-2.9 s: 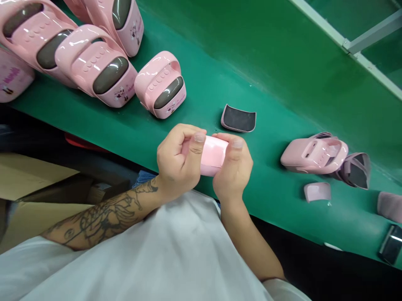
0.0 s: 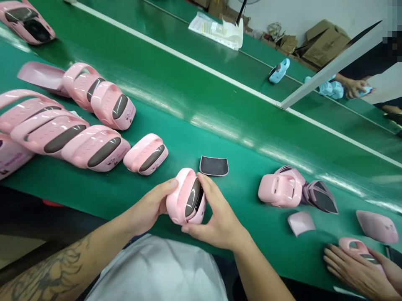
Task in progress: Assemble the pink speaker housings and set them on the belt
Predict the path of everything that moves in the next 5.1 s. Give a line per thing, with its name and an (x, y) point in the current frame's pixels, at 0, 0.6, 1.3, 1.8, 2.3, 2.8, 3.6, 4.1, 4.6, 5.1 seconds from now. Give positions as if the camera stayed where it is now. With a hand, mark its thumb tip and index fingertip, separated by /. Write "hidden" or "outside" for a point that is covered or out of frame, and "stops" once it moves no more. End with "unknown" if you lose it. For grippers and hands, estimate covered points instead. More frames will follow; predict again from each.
pink speaker housing with handle: (186, 196) (183, 197) (175, 192) (170, 191) (188, 181) (184, 181) (177, 214) (176, 215) (177, 208) (178, 210)
pink printed front cover: (200, 209) (224, 204) (248, 172) (251, 168) stops
pink printed front cover: (214, 166) (214, 166) (214, 166) (214, 166) (215, 165) (207, 176) (189, 216) (187, 220) stops
left hand: (180, 178)/(195, 191) (170, 171)/(188, 184) (161, 171)/(179, 172) (142, 168)/(171, 170) (163, 157)/(193, 166) (162, 161)/(188, 163) (161, 196)/(189, 223) (177, 219)/(197, 208) (181, 223)/(189, 184) (184, 224)/(194, 189)
right hand: (180, 235)/(196, 176) (237, 214)/(221, 173) (240, 168)/(253, 155) (237, 157)/(240, 158) (230, 163)/(230, 167) (209, 192)/(213, 192) (185, 248)/(191, 202) (181, 246)/(191, 201) (178, 241)/(191, 197) (179, 242)/(193, 199)

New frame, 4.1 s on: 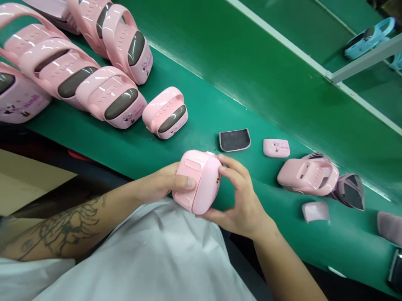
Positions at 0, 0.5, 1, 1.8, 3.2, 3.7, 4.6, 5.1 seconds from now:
pink speaker housing with handle: (195, 180) (196, 173) (197, 175) (199, 175) (194, 179) (190, 176) (185, 182) (187, 184)
pink printed front cover: (209, 186) (209, 182) (208, 184) (210, 182) (204, 192) (200, 184) (195, 191) (193, 200)
left hand: (198, 183)/(215, 177) (202, 187)/(207, 153) (206, 189)/(214, 157) (215, 182)/(218, 169) (210, 192)/(214, 161) (207, 171)/(210, 167) (200, 183)/(209, 168) unknown
right hand: (196, 209)/(215, 168) (194, 204)/(215, 163) (195, 205)/(216, 166) (199, 201)/(218, 164) (188, 209)/(208, 175) (187, 211)/(207, 158) (181, 214)/(201, 170) (186, 211)/(199, 182)

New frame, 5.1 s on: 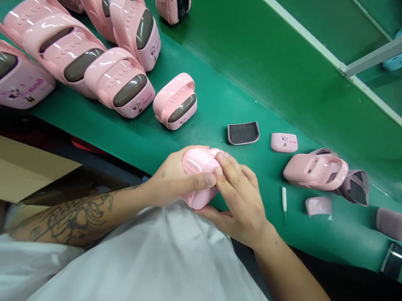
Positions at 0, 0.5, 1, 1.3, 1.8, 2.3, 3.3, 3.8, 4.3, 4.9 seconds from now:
pink speaker housing with handle: (199, 173) (206, 162) (214, 168) (217, 170) (221, 151) (218, 155) (220, 178) (216, 178) (216, 176) (216, 174)
pink printed front cover: (206, 189) (207, 174) (204, 182) (205, 184) (214, 167) (211, 175) (223, 194) (218, 194) (218, 190) (215, 188)
right hand: (197, 199)/(212, 171) (236, 174)/(226, 143) (222, 181)/(240, 151) (224, 183)/(237, 154) (225, 173)/(227, 144) (214, 182)/(231, 149) (214, 200)/(226, 157) (212, 194)/(222, 162) (213, 194)/(224, 157) (215, 190)/(222, 160)

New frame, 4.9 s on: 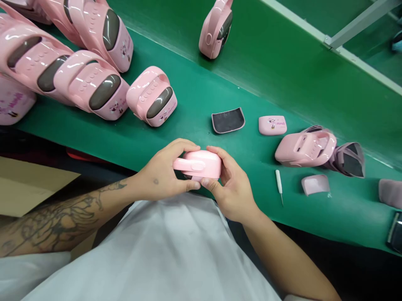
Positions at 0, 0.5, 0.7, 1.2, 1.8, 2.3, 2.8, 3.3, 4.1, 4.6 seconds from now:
pink speaker housing with handle: (201, 165) (206, 154) (214, 153) (231, 124) (230, 128) (199, 153) (197, 161) (193, 151) (199, 155) (199, 161)
pink printed front cover: (202, 178) (211, 167) (214, 171) (215, 143) (215, 145) (194, 166) (191, 173) (188, 164) hidden hidden
left hand: (203, 184)/(199, 150) (197, 180)/(196, 129) (205, 180)/(203, 136) (167, 65)/(218, 99) (186, 63)/(221, 104) (202, 175)/(195, 133) (194, 186)/(198, 136) (189, 171)/(194, 133) (168, 110)/(203, 135) (176, 120)/(201, 144)
right hand: (200, 180)/(208, 151) (222, 160)/(224, 139) (244, 163)/(237, 140) (286, 135)/(249, 109) (294, 135)/(243, 113) (214, 167)/(223, 138) (195, 175)/(200, 142) (195, 169)/(203, 134) (192, 174)/(210, 150) (189, 178)/(211, 155)

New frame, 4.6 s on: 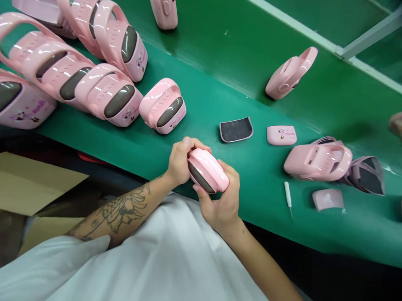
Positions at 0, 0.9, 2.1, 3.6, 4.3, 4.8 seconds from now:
pink speaker housing with handle: (207, 171) (222, 168) (210, 186) hidden (188, 165) (188, 168)
pink printed front cover: hidden (217, 180) hidden hidden (179, 176) hidden
left hand: (187, 130)/(210, 153) (205, 185)/(214, 145) (226, 217)/(219, 133) (268, 173)/(255, 133) (185, 179)/(187, 146) (137, 140)/(182, 141)
right hand: (197, 188)/(220, 166) (219, 188)/(227, 160) (215, 187)/(203, 166) unknown

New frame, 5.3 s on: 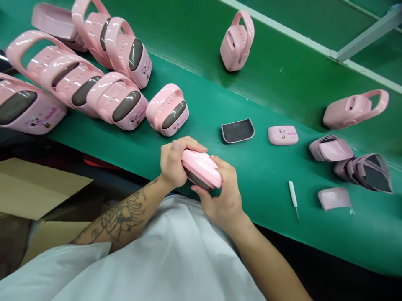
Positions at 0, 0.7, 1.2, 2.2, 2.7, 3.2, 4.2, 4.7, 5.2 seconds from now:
pink speaker housing with handle: (201, 170) (206, 170) (214, 174) (211, 169) (210, 167) (211, 170) (210, 168) (211, 163) (206, 159)
pink printed front cover: hidden hidden hidden (204, 183) (205, 181) (208, 185) (205, 183) (208, 177) (199, 172)
left hand: (176, 136)/(206, 155) (178, 147)/(199, 143) (195, 153)/(215, 150) (219, 190)/(215, 152) (220, 187)/(213, 153) (217, 188)/(212, 148) (220, 185)/(210, 151) (220, 185)/(209, 148) (189, 144)/(203, 144)
right hand: (194, 186)/(210, 167) (205, 188)/(223, 162) (209, 192)/(226, 168) (215, 180)/(233, 155) (217, 179)/(232, 157) (216, 182)/(230, 159) (218, 180)/(223, 165) (217, 177)/(221, 157) (204, 171)/(217, 153)

